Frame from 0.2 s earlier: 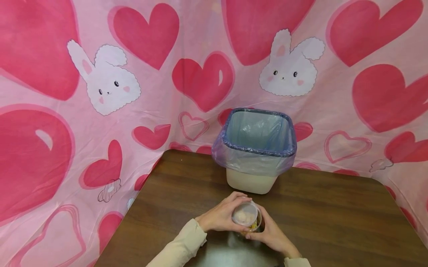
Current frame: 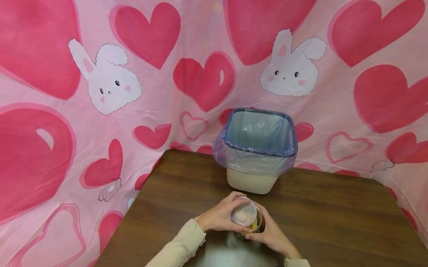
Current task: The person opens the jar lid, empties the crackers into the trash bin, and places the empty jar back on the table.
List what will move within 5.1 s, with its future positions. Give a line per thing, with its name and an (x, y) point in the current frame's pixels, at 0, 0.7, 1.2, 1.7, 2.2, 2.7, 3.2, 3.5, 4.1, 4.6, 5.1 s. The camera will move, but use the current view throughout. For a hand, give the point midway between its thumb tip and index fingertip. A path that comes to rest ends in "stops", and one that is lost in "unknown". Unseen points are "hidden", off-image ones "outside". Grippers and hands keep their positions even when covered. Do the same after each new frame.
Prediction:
round translucent plastic lid: (243, 211) (238, 211) (233, 211) (225, 207) (213, 206) (207, 208) (202, 209) (199, 209) (194, 210) stops
left hand: (249, 219) (244, 217) (240, 217) (231, 212) (219, 211) (211, 211) (206, 210) (203, 210) (198, 213) stops

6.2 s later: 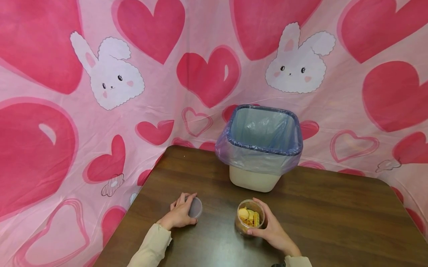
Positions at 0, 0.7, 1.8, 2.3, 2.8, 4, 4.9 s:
left hand: (197, 210) (198, 198) (232, 141) (242, 129) (245, 134) unknown

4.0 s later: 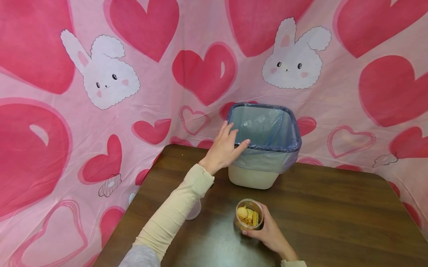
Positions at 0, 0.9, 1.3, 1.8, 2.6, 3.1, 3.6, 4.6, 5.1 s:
clear plastic jar: (248, 217) (249, 216) (253, 214) (265, 208) (286, 201) (299, 194) (307, 185) (319, 160) (319, 146)
bunch of yellow crackers: (247, 216) (249, 215) (253, 212) (265, 207) (286, 201) (298, 194) (307, 186) (320, 162) (319, 147)
right hand: (248, 219) (249, 218) (254, 215) (267, 207) (288, 199) (301, 193) (310, 183) (322, 156) (320, 143)

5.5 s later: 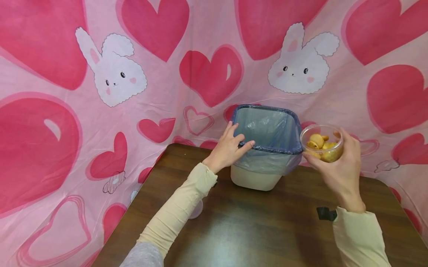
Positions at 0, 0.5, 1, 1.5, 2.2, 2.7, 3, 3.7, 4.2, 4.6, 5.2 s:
clear plastic jar: (322, 146) (319, 142) (315, 136) (313, 133) (311, 134) (309, 133) (307, 133) (304, 133) stops
bunch of yellow crackers: (322, 148) (321, 144) (318, 138) (315, 136) (314, 137) (313, 138) (312, 137) (307, 137) (304, 139) (297, 142) (296, 142)
right hand: (323, 142) (321, 139) (318, 133) (315, 131) (316, 132) (313, 132) (314, 134) (308, 135) (305, 135) stops

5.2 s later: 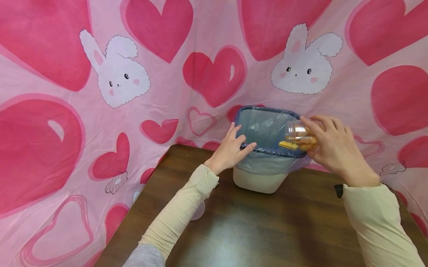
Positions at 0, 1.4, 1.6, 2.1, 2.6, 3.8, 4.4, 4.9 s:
right hand: (308, 136) (314, 132) (315, 131) (314, 131) (315, 139) (317, 133) (318, 130) (321, 129)

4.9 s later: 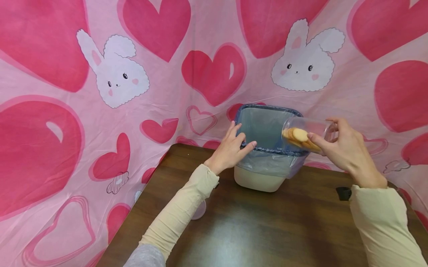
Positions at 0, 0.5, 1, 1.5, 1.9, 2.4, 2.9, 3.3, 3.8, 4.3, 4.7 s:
clear plastic jar: (309, 134) (309, 135) (310, 135) (312, 135) (312, 135) (311, 135) (311, 135) (310, 136) (312, 137) (319, 142) (323, 149)
right hand: (322, 127) (322, 131) (322, 130) (326, 131) (326, 131) (326, 132) (326, 133) (326, 132) (328, 135) (335, 145) (336, 154)

